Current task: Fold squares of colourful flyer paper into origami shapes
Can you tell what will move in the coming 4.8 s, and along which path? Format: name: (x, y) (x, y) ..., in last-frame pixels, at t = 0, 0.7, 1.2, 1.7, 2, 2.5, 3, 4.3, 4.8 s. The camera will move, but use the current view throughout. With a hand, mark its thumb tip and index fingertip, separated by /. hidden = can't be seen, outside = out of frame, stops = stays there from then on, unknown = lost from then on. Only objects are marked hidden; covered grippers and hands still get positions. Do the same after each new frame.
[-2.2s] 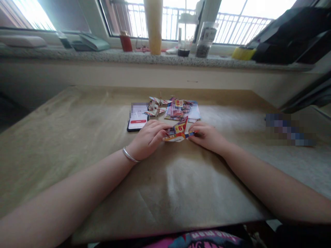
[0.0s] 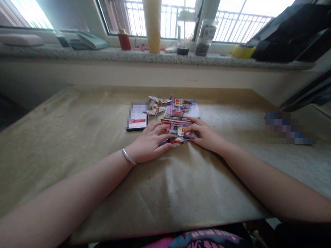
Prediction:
left hand: (172, 145)/(176, 137) (170, 148)/(176, 129) (168, 141)/(169, 121) (165, 136)/(164, 124) (166, 132)/(158, 111) (167, 134)/(167, 119) (167, 136)/(171, 122) (172, 137)/(170, 134) (170, 134)/(162, 127)
right hand: (188, 137)/(184, 134) (189, 131)/(188, 129) (187, 130)/(188, 125) (185, 131)/(185, 126) (185, 131)/(184, 126) (183, 141)/(179, 126) (184, 133)/(183, 128) (180, 137)/(183, 134) (182, 134)/(186, 136)

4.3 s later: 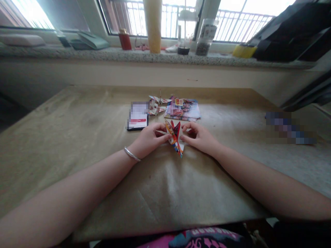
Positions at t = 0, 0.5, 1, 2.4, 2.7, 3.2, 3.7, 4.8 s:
partly folded flyer paper: (175, 136) (176, 133) (176, 131) (177, 123) (178, 121) (177, 124) (176, 122) (175, 125)
left hand: (173, 137)/(171, 134) (171, 134)/(163, 127) (170, 133)/(167, 127) (167, 129)/(162, 118) (166, 129)/(160, 117) (167, 128)/(166, 126) (167, 128)/(164, 127) (170, 128)/(167, 122)
right hand: (180, 137)/(184, 134) (183, 134)/(186, 135) (187, 138)/(186, 132) (186, 126)/(193, 128) (187, 125)/(194, 128) (185, 127)/(191, 129) (183, 124)/(189, 127) (182, 129)/(186, 120)

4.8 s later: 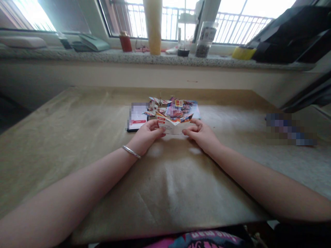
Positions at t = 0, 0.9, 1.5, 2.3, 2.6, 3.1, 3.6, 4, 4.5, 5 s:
partly folded flyer paper: (175, 126) (175, 127) (172, 125) (171, 121) (170, 121) (171, 125) (169, 127) (170, 129) (168, 131) (168, 133)
left hand: (169, 129)/(167, 123) (175, 133)/(173, 127) (174, 134)/(172, 126) (175, 134)/(171, 127) (174, 136)/(170, 126) (173, 138)/(172, 128) (170, 132)/(172, 129) (169, 130)/(166, 127) (169, 129)/(165, 128) (170, 131)/(166, 130)
right hand: (181, 131)/(186, 121) (179, 133)/(179, 132) (173, 135)/(173, 132) (169, 134)/(172, 131) (169, 135)/(172, 132) (172, 139)/(171, 133) (170, 131)/(174, 131) (171, 129)/(173, 130) stops

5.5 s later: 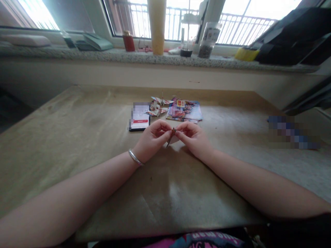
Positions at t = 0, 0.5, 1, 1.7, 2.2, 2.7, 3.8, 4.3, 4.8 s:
left hand: (176, 132)/(171, 132) (177, 133)/(172, 133) (175, 130)/(172, 129) (176, 132)/(174, 128) (172, 131)/(171, 124) (169, 133)/(173, 121) (171, 140)/(176, 134) (172, 140)/(172, 140) (169, 139)/(173, 138)
right hand: (174, 133)/(176, 132) (173, 134)/(176, 134) (174, 131)/(176, 130) (175, 129)/(175, 125) (173, 132)/(174, 130) (173, 134)/(176, 137) (175, 135)/(177, 133) (176, 134)/(175, 127) (175, 133)/(172, 129)

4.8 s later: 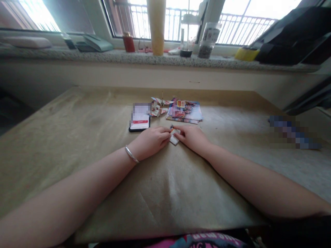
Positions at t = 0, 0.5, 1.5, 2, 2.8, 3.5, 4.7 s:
right hand: (175, 134)/(172, 129) (177, 133)/(173, 128) (177, 132)/(171, 126) (176, 132)/(170, 128) (176, 140)/(173, 134) (175, 139)/(172, 141) (178, 133)/(173, 128)

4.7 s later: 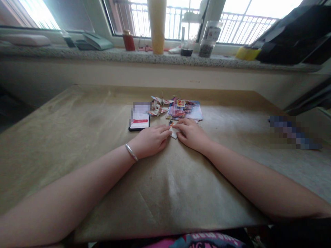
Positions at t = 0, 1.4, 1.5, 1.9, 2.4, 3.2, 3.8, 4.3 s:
partly folded flyer paper: (173, 131) (172, 138) (172, 138) (172, 138) (173, 138) (175, 138) stops
left hand: (167, 140)/(172, 133) (167, 136)/(166, 137) stops
right hand: (178, 133)/(173, 127) (180, 136)/(179, 138) (180, 136)/(179, 137) (181, 138)/(180, 139) (181, 138)/(184, 139) (180, 138)/(178, 134) (185, 139)/(184, 141) (187, 138)/(189, 141)

